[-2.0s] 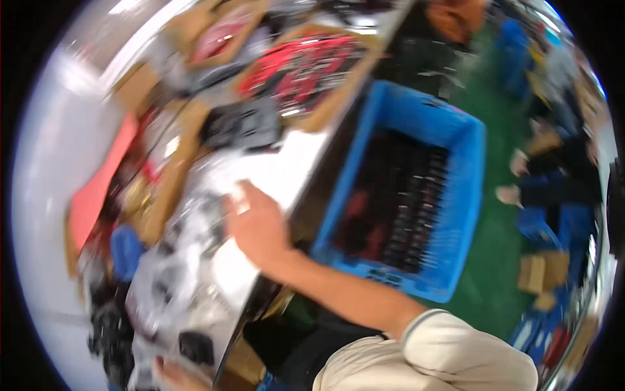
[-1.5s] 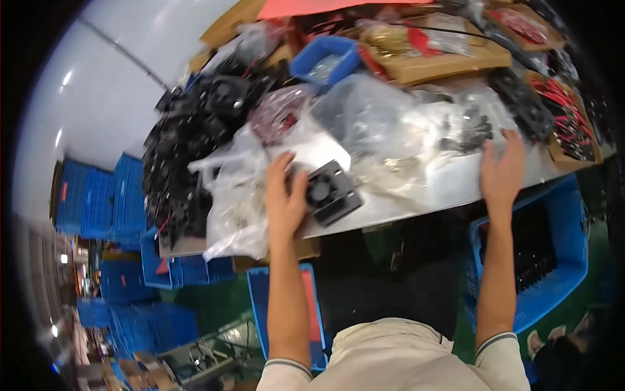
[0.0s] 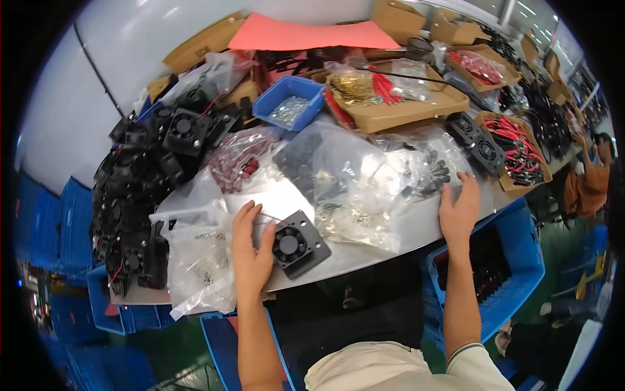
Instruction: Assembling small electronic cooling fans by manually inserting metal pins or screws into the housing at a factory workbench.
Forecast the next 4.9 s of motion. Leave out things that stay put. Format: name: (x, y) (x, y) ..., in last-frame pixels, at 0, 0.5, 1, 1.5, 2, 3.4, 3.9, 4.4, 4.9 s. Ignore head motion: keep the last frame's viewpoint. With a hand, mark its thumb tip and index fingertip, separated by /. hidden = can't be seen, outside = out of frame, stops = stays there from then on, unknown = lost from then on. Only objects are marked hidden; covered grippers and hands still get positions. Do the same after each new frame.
left hand: (270, 227)/(260, 207) (264, 228)/(256, 209) (265, 234)/(256, 217) (271, 234)/(262, 217) (261, 234)/(258, 217) (339, 278)/(342, 271) (310, 262)/(285, 224) (313, 262)/(294, 227) (319, 259)/(300, 227)

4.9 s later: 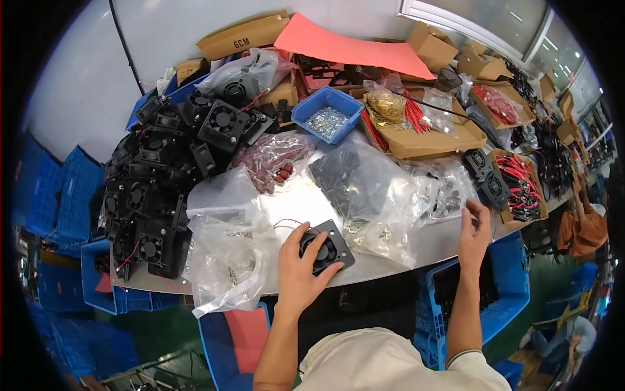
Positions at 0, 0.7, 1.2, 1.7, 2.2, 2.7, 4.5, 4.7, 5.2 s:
clear plastic bag of black parts: (359, 184) (348, 176) (349, 176) (354, 176) (359, 176) (362, 181) stops
left hand: (335, 266)/(323, 236) (333, 265)/(321, 238) (338, 263)/(325, 237) (340, 262)/(327, 236) (340, 264)/(327, 238) (319, 261)/(311, 237) (316, 270)/(308, 243) (323, 269)/(313, 243) (328, 270)/(317, 244)
right hand: (460, 213)/(463, 204) (366, 200)/(352, 181) (368, 207)/(354, 192) (355, 208)/(353, 192) (362, 206)/(359, 194) (380, 208)/(372, 196) (466, 217)/(470, 207) (469, 216)/(471, 205) (471, 213)/(473, 203)

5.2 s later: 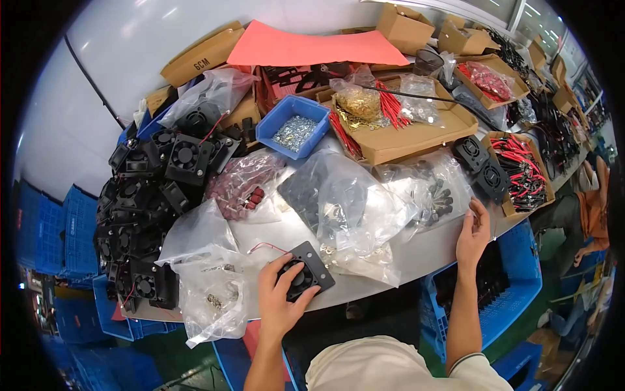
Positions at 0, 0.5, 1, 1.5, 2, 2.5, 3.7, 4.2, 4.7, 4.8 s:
black cooling fan with mounting plate: (306, 273) (306, 268) (301, 271) (300, 269) (283, 283) (293, 271) (300, 268) (303, 264) stops
left hand: (315, 289)/(300, 266) (319, 283)/(303, 263) (303, 281)/(286, 264) (305, 283)/(288, 257) (289, 286)/(271, 259) (304, 281)/(286, 252) (316, 279)/(292, 253) (318, 274)/(295, 250) (325, 274)/(303, 249) (325, 275)/(303, 249)
right hand: (470, 212)/(472, 200) (472, 206)/(474, 196) (470, 205)/(473, 195) (469, 212)/(473, 202) (465, 216)/(468, 207) (463, 214)/(464, 205) (463, 212)/(463, 205) (431, 215)/(428, 208) (335, 203)/(320, 179) (333, 200)/(319, 179)

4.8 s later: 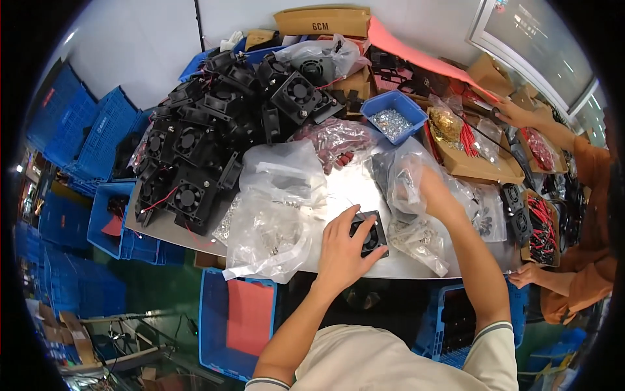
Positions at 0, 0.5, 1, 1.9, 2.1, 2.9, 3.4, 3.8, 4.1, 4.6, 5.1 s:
clear plastic bag of black parts: (405, 177) (407, 179) (407, 180) (419, 180) stops
left hand: (381, 249)/(372, 218) (380, 248)/(372, 217) (380, 250)/(371, 219) (310, 224)/(303, 204) (308, 218)/(302, 201) (111, 50)/(133, 27) (378, 239)/(382, 221) (336, 191)/(341, 182) unknown
right hand: (403, 189)/(400, 166) (417, 196)/(406, 179) (416, 202)/(406, 183) (423, 281)/(417, 273) (340, 327)/(328, 307) (277, 363)/(260, 380) (353, 309)/(340, 284) (332, 292)/(312, 297) (274, 333)/(255, 355) (304, 298)/(283, 316) (470, 215)/(471, 208)

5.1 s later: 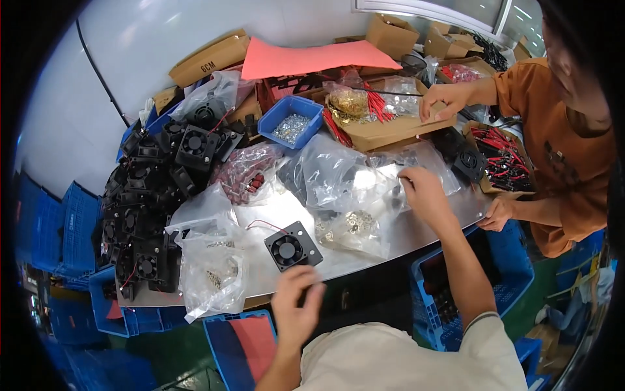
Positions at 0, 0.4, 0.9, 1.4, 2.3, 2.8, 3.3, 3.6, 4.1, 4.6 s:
clear plastic bag of black parts: (327, 173) (327, 173) (327, 173) (313, 175) (323, 174) stops
small black terminal post: hidden hidden hidden hidden (373, 210) (335, 268) (342, 267) (339, 270) (336, 273) (339, 277)
left hand: (323, 291)/(321, 281) (386, 363)/(394, 352) (388, 359)/(398, 346) (381, 354)/(388, 341) (354, 307)/(355, 288) (326, 278)/(321, 264) (323, 274)/(321, 260) (331, 275)/(329, 263) (330, 282)/(328, 273) (332, 284)/(331, 273)
right hand: (400, 184)/(400, 175) (393, 186)/(392, 173) (409, 169)/(410, 162) (330, 192)/(325, 185) (376, 216)/(370, 209) (346, 273)/(333, 260) (349, 272)/(344, 256) (347, 274)/(342, 261) (340, 282)/(336, 266) (341, 283)/(339, 275)

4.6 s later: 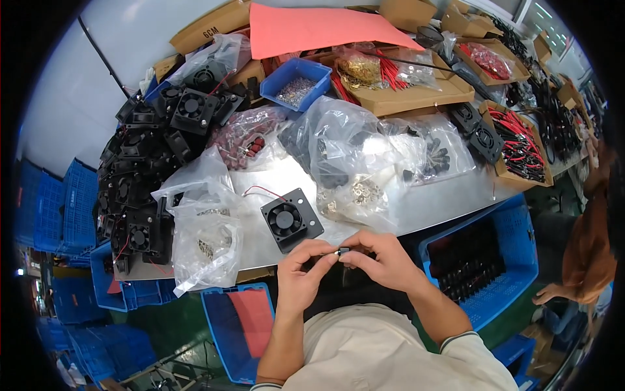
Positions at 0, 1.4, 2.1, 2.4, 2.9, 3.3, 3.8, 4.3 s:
black cooling fan with mounting plate: (291, 220) (291, 220) (296, 220) (296, 227) (301, 226) (303, 225) (298, 225) (308, 217)
small black terminal post: (343, 251) (341, 259) (336, 242) (328, 235) (320, 230) (323, 229) (318, 230) (328, 219)
left hand: (334, 259)/(334, 247) (323, 265)/(323, 245) (296, 237)/(292, 201) (295, 251)/(283, 211) (302, 245)/(297, 210) (306, 243)/(302, 211) (307, 243)/(301, 211) (316, 231)/(309, 201)
right hand: (344, 258)/(342, 249) (352, 266)/(347, 253) (341, 250)/(339, 235) (331, 241)/(327, 226) (331, 240)/(330, 225) (389, 153)/(378, 141) (254, 328)/(248, 312) outside/(260, 384)

